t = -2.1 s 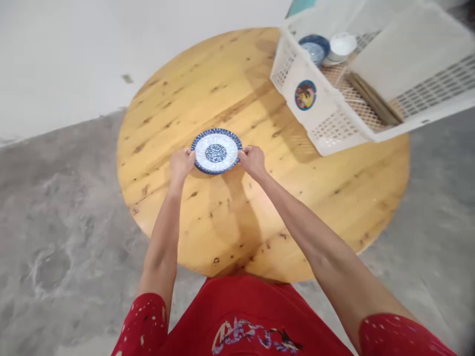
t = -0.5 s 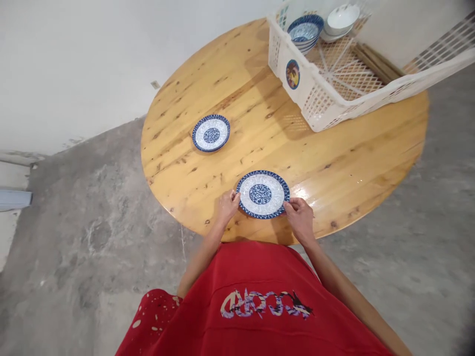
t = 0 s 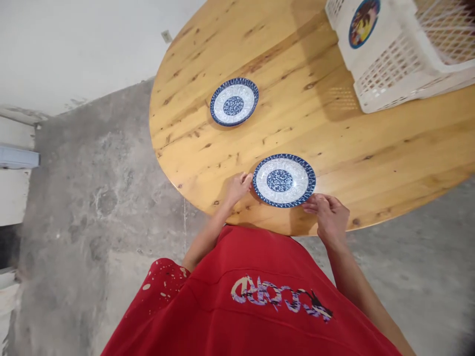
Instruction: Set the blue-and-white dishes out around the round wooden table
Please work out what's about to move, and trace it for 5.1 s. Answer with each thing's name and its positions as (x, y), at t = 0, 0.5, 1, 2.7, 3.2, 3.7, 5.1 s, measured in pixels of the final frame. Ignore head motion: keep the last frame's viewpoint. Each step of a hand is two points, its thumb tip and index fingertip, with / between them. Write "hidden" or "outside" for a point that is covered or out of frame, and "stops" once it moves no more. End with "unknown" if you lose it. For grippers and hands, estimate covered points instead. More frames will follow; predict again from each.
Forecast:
blue-and-white plate: (234, 102) (234, 102) (234, 102) (220, 107) (200, 147) stops
left hand: (251, 176)/(250, 185) (254, 169)/(252, 177) (224, 145)/(225, 153) (199, 117)/(193, 120) (185, 149)/(180, 151) (187, 148)/(183, 149) (179, 206)/(182, 207)
right hand: (315, 193)/(314, 197) (304, 184)/(303, 183) (350, 161)/(346, 165) unknown

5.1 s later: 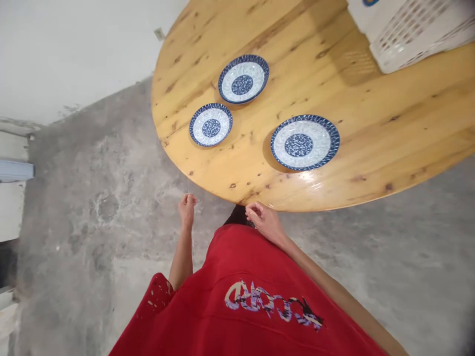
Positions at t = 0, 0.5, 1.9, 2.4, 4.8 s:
blue-and-white plate: (211, 126) (211, 126) (211, 126) (206, 124) (195, 113)
blue-and-white plate: (243, 80) (243, 80) (243, 80) (243, 80) (213, 59)
left hand: (190, 195)/(193, 196) (197, 222)/(201, 224) (178, 138)/(182, 140) (192, 125)/(189, 129) (200, 47)/(199, 52)
right hand: (247, 210)/(247, 214) (243, 231)/(244, 232) (215, 145)/(220, 149) (211, 140)/(211, 146) unknown

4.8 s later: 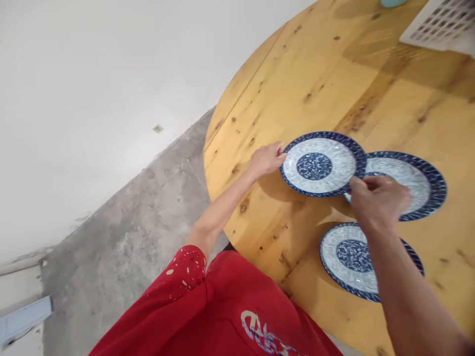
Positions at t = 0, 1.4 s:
blue-and-white plate: (321, 164) (271, 168)
left hand: (284, 154)/(282, 158) (247, 157)/(245, 159)

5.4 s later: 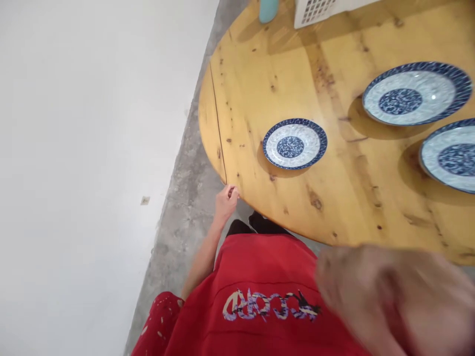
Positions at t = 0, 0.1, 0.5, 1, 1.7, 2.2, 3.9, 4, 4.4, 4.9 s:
blue-and-white plate: (454, 157) (454, 157) (454, 157) (454, 157) (454, 157) (472, 157) (443, 165) stops
blue-and-white plate: (412, 95) (412, 95) (412, 95) (412, 95) (412, 95) (412, 95) hidden (354, 96) (283, 86) (256, 80)
left hand: (237, 189)/(239, 192) (243, 178)/(244, 182) (264, 144)/(261, 151) (263, 141)/(258, 148) (262, 138)/(254, 146) (244, 134)/(243, 143) (280, 103)/(283, 110) (296, 92)/(297, 99) (256, 92)/(257, 99) (234, 89)/(235, 94)

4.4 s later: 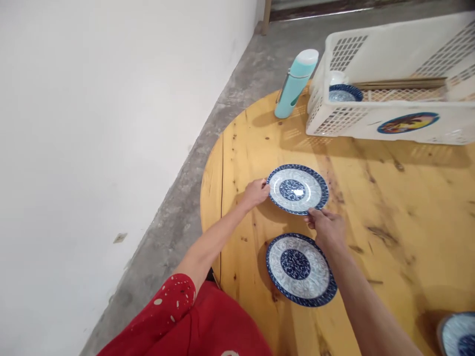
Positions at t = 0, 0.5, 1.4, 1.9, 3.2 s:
blue-and-white plate: (296, 190) (268, 170) (269, 165) (267, 164) (271, 156)
left hand: (269, 186)/(268, 192) (246, 171)/(246, 176) (240, 176)/(241, 178) (251, 170)/(251, 168) (249, 190)/(248, 187)
right hand: (307, 210)/(310, 215) (279, 186)/(280, 189) unknown

